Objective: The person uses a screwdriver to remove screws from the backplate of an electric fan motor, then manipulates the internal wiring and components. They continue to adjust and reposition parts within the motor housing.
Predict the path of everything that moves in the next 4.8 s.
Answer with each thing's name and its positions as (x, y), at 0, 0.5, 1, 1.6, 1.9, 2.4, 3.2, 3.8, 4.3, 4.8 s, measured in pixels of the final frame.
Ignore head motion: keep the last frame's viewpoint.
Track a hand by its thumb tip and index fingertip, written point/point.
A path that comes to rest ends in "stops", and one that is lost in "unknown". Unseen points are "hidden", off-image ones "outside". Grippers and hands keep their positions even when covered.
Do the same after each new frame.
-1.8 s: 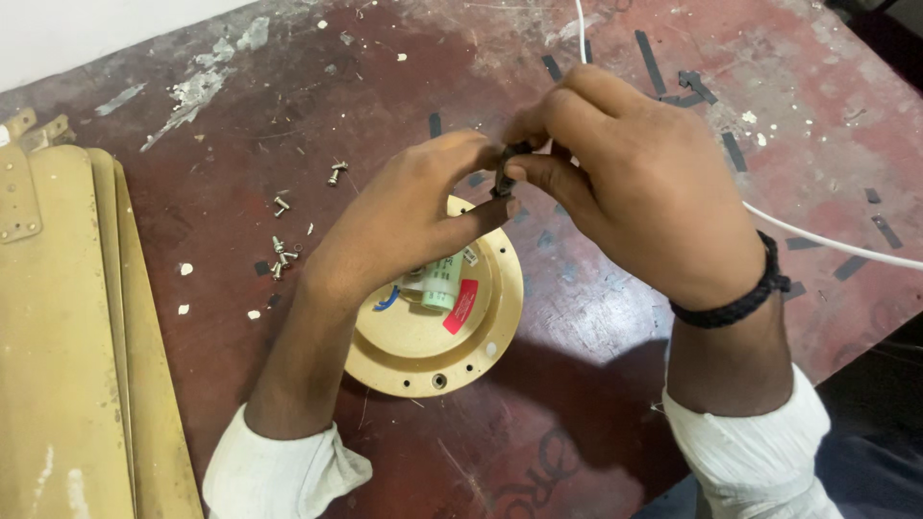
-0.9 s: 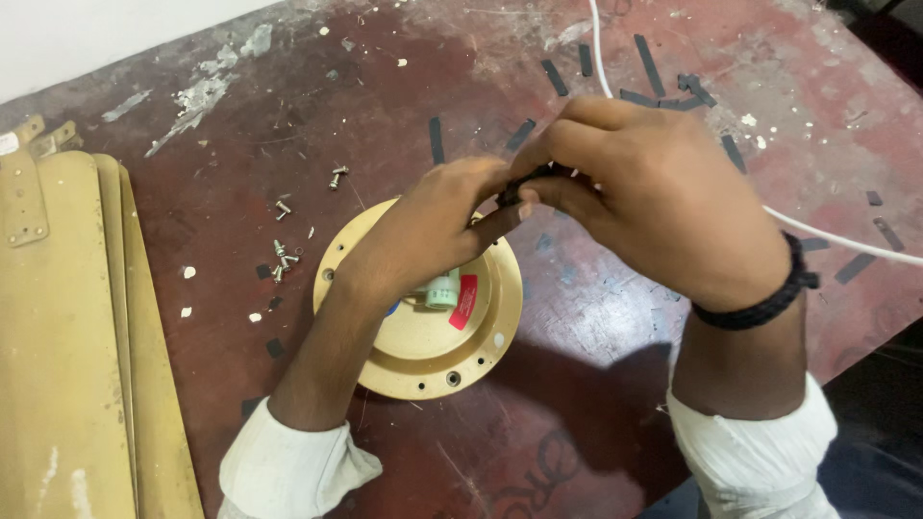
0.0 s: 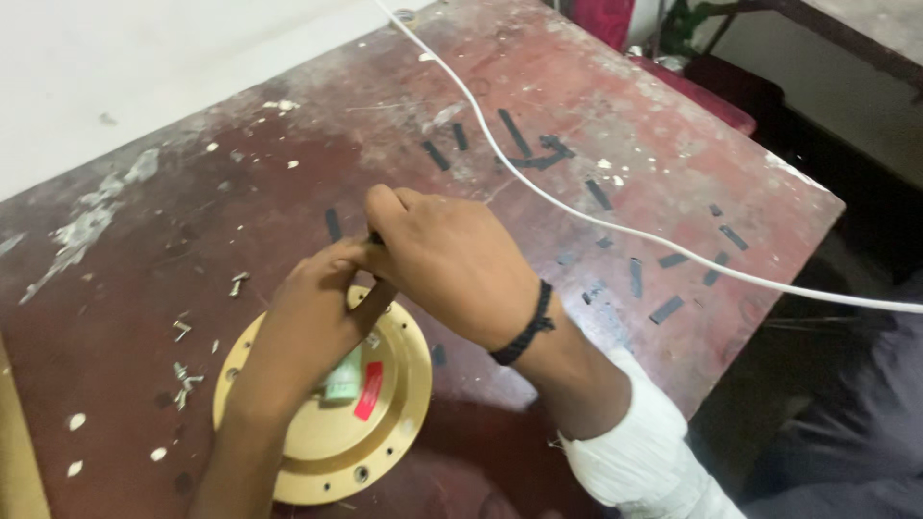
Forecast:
black-handled screwdriver: (375, 239) (385, 275) (376, 278) (391, 251) (383, 267) (398, 281) (405, 285) stops
left hand: (391, 282)/(387, 261) (388, 296)/(383, 272) (400, 296)/(394, 279) (402, 285)/(390, 268) (411, 296)/(402, 268) (421, 309)/(403, 274) (420, 315)/(414, 281) (423, 304)/(418, 275) (407, 315)/(413, 286) (408, 320)/(408, 284)
right hand: (352, 254)/(392, 231) (385, 284)/(370, 258) (378, 265)/(397, 248) (353, 240)/(404, 233) (397, 280)/(388, 238) (381, 276)/(410, 249) (404, 281)/(403, 258) (377, 262)/(418, 255) (410, 291)/(379, 264) (413, 309)/(391, 276)

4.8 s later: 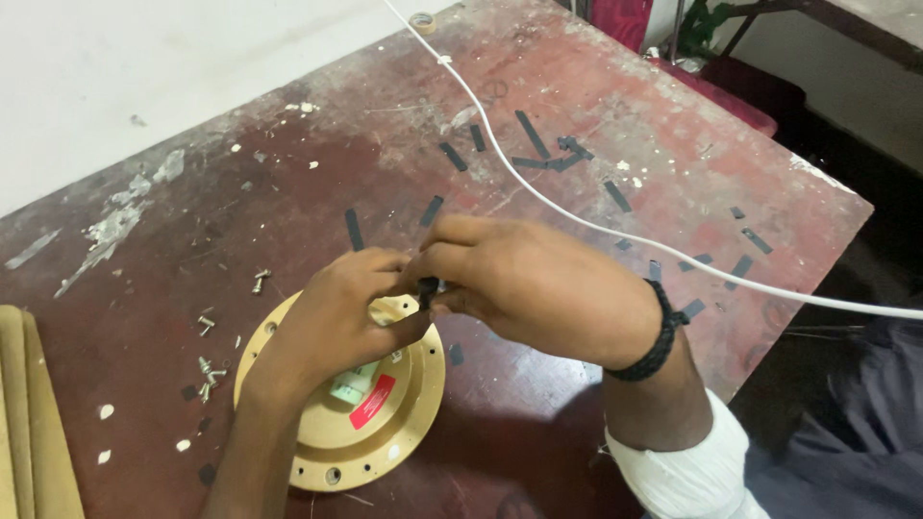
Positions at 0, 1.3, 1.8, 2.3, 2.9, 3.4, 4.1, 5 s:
round gold fan motor housing: (339, 389) (349, 372) (355, 364) (357, 361) (359, 353) (353, 353) (363, 348) (366, 349)
black-handled screwdriver: (427, 291) (474, 263) (488, 282) (494, 298) (499, 305) (462, 281) (442, 240) (456, 243)
small metal screw: hidden (393, 438) (393, 438) (393, 438) (393, 438) (393, 438) (393, 438) (421, 301)
left hand: (429, 322)/(429, 286) (416, 274)/(411, 265) (408, 265)/(421, 297) (370, 217)/(390, 255) (324, 270)/(340, 259) (303, 288)/(310, 258) (294, 298)/(313, 267) (295, 300)/(315, 267)
right hand: (436, 311)/(415, 278) (471, 271)/(482, 241) (504, 274)/(514, 238) (500, 292)/(514, 256) (503, 301)/(514, 263) (467, 276)/(476, 242) (436, 219)/(468, 202) (454, 209)/(483, 201)

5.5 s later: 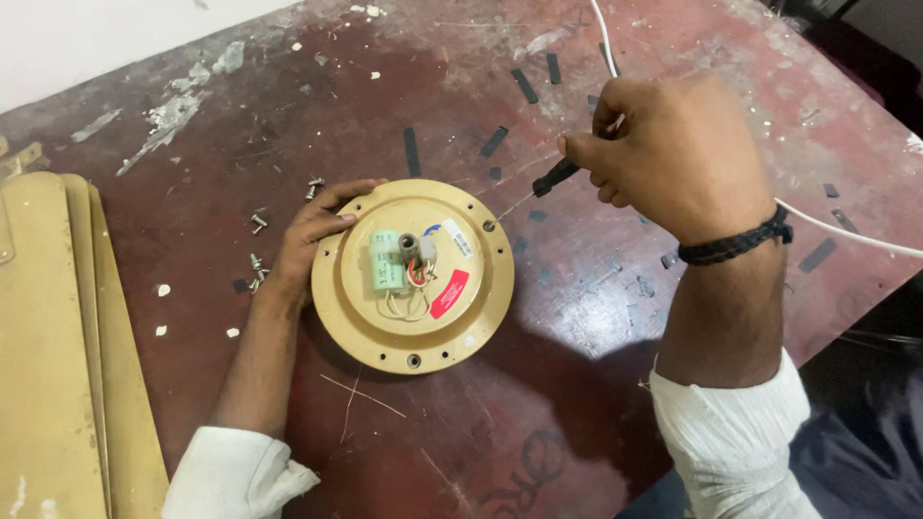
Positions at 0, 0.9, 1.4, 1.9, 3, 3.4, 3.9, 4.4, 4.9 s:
round gold fan motor housing: (412, 275) (413, 273) (414, 280) (419, 276) (432, 277) (433, 277) (430, 280) stops
black-handled screwdriver: (557, 173) (494, 182) (498, 157) (490, 166) (467, 187) (518, 162) (579, 192) (577, 204) (552, 199)
left hand: (351, 218)/(373, 187) (353, 209)/(373, 184) (356, 214)/(375, 188) (358, 213)/(377, 186) (372, 215)/(391, 184) stops
right hand: (571, 140)/(602, 149) (505, 170)/(494, 147) (473, 133)/(489, 104) (476, 153)/(485, 124) (463, 200)/(459, 162) (521, 161)/(535, 117) (576, 193)/(645, 154) (557, 229)/(623, 168) (531, 211)/(566, 162)

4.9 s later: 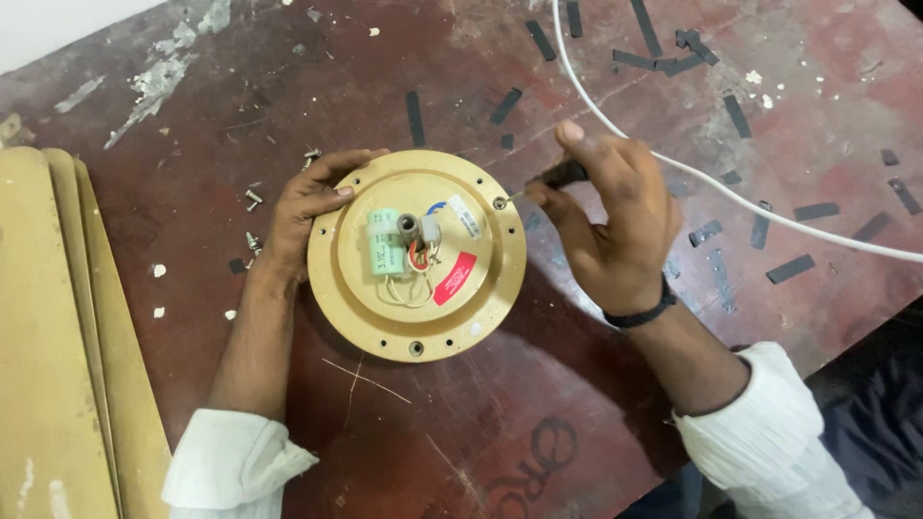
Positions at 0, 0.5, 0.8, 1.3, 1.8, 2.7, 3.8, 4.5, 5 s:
black-handled screwdriver: (554, 177) (505, 142) (487, 157) (540, 136) (546, 143) (554, 137) (539, 162) (554, 155) (551, 163)
right hand: (530, 189)/(570, 135) (472, 150)/(484, 74) (487, 179)/(470, 111) (513, 142)/(539, 89) (518, 151)/(559, 86) (522, 159)/(584, 77) (497, 178)/(541, 115) (540, 155)/(604, 104) (519, 177)/(581, 123)

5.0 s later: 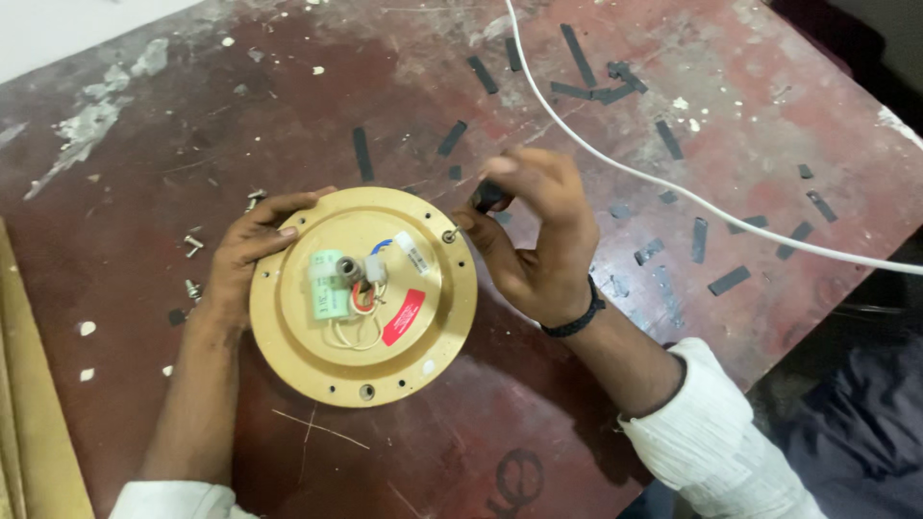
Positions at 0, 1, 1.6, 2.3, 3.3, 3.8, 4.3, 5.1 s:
black-handled screwdriver: (485, 199) (465, 202) (485, 170) (484, 192) (484, 211) (486, 200) (482, 211) (484, 233)
small metal screw: (448, 236) (446, 241) (449, 238) (443, 242) (431, 256) (427, 259) (423, 263) (443, 237)
right hand: (458, 212)/(506, 163) (442, 218)/(458, 165) (476, 188)/(511, 131) (458, 220)/(513, 151) (459, 229)/(509, 175) (479, 220)/(518, 159) (479, 224)/(503, 169) (456, 245)/(460, 226)

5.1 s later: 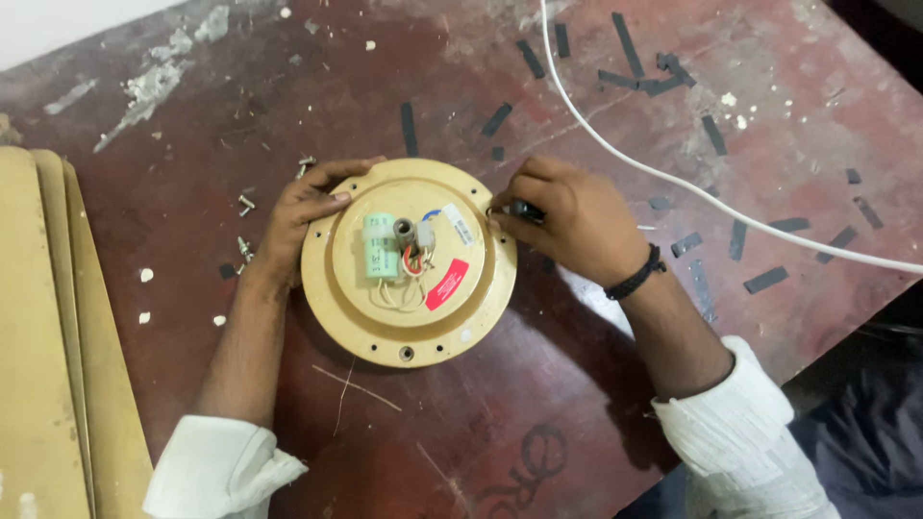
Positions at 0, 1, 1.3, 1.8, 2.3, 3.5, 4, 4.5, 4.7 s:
round gold fan motor housing: (408, 262) (409, 286) (409, 286) (409, 286) (409, 286) (397, 282) (383, 312) (401, 266) (390, 246)
black-handled screwdriver: (528, 212) (585, 185) (568, 192) (567, 174) (614, 185) (571, 148) (542, 168) (515, 184) (511, 179)
small metal screw: (490, 212) (536, 150) (524, 159) hidden hidden (254, 240) stops
left hand: (347, 195)/(366, 168) (419, 167)/(426, 138) (523, 171)/(513, 166) (285, 151)/(272, 153) (233, 185)/(246, 165) (287, 262)/(286, 239) (339, 319)/(297, 259) (462, 347)/(459, 296) (458, 319)/(362, 270)
right hand: (500, 222)/(505, 204) (553, 141)/(548, 149) (538, 154)/(532, 163) (533, 171)/(550, 166) (581, 164)/(585, 158) (546, 147)/(537, 112) (517, 168)/(525, 154) (497, 187)/(488, 168) (495, 184)/(489, 157)

